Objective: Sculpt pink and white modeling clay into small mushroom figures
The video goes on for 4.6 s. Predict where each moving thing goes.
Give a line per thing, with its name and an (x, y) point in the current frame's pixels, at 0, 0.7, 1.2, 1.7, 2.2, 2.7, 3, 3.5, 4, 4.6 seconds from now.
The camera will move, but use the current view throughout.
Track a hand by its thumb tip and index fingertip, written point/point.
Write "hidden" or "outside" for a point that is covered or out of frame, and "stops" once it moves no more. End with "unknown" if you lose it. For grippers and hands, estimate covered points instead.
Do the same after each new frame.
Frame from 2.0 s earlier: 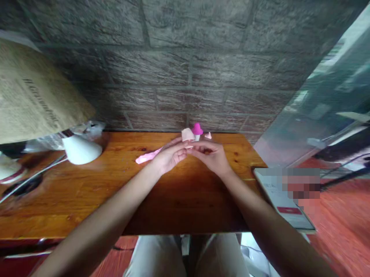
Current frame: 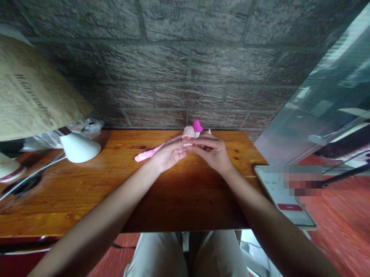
pale pink clay mushroom: (188, 135) (189, 136) (188, 136) (189, 137) (194, 140) (220, 129) (220, 133) (223, 137) stops
left hand: (188, 142)/(187, 139) (189, 143)/(187, 139) (188, 143)/(187, 139) (190, 145)/(189, 136) (193, 148)/(192, 137) (192, 145)/(190, 139) stops
right hand: (189, 150)/(187, 144) (189, 150)/(186, 145) (189, 151)/(187, 146) (196, 143)/(195, 132) (193, 147)/(195, 134) (217, 132)/(221, 127) (219, 138)/(223, 130) (221, 142)/(228, 134) (223, 144)/(233, 133) (228, 135)/(230, 134)

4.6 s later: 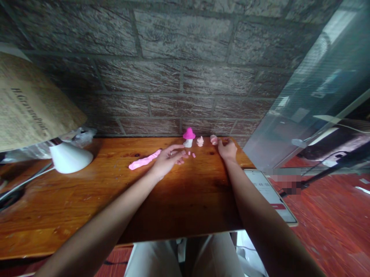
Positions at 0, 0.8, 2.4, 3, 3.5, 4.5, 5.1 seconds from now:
pale pink clay mushroom: (214, 141) (216, 141) (205, 135) (193, 142) (204, 142) (217, 142) (217, 142)
left hand: (188, 152)/(186, 148) (189, 152)/(187, 148) (189, 151)/(189, 156) (186, 152)/(190, 151) (189, 154)/(192, 153) stops
right hand: (219, 140)/(221, 139) (216, 146)/(223, 141) (201, 143)/(202, 138) (190, 151)/(191, 139) unknown

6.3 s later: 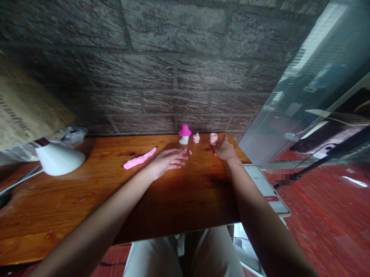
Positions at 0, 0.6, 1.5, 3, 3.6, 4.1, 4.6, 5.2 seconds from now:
pale pink clay mushroom: (214, 139) (206, 138) (191, 133) (174, 145) stops
left hand: (184, 154)/(186, 153) (185, 154)/(186, 154) (181, 146)/(180, 139) (170, 138)/(171, 142) (171, 139)/(172, 142) (174, 141)/(173, 143) (175, 142)/(174, 144) (172, 139)/(173, 143)
right hand: (213, 147)/(224, 138) (211, 146)/(218, 136) (196, 135)/(197, 134) (177, 152)/(174, 145) (176, 152)/(176, 145) (180, 149)/(178, 146) stops

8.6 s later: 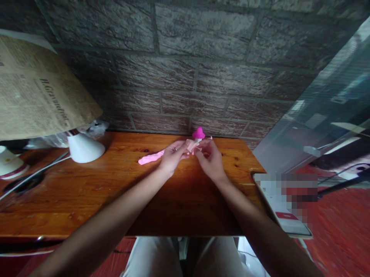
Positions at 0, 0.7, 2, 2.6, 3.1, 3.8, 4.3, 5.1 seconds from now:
left hand: (191, 142)/(191, 144) (192, 142)/(191, 144) (193, 143)/(191, 144) (186, 139)/(187, 140) (187, 139)/(188, 141) (191, 143)/(189, 141) (191, 141)/(191, 143) (195, 149)/(193, 145)
right hand: (195, 149)/(198, 145) (193, 149)/(194, 147) (194, 149)/(193, 149) (193, 149)/(190, 151) (191, 152)/(191, 149) (199, 148)/(197, 143) (195, 150)/(193, 142) (197, 151)/(192, 141)

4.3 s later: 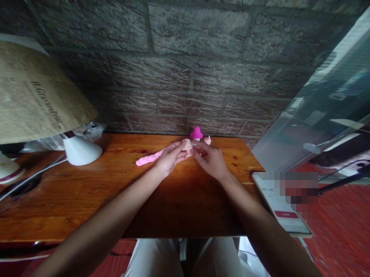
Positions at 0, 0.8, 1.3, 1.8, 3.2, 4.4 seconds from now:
left hand: (188, 141)/(188, 142) (192, 149)/(190, 145) (193, 150)/(191, 146) (193, 149)/(191, 146) (191, 150)/(190, 147) (187, 142)/(189, 143)

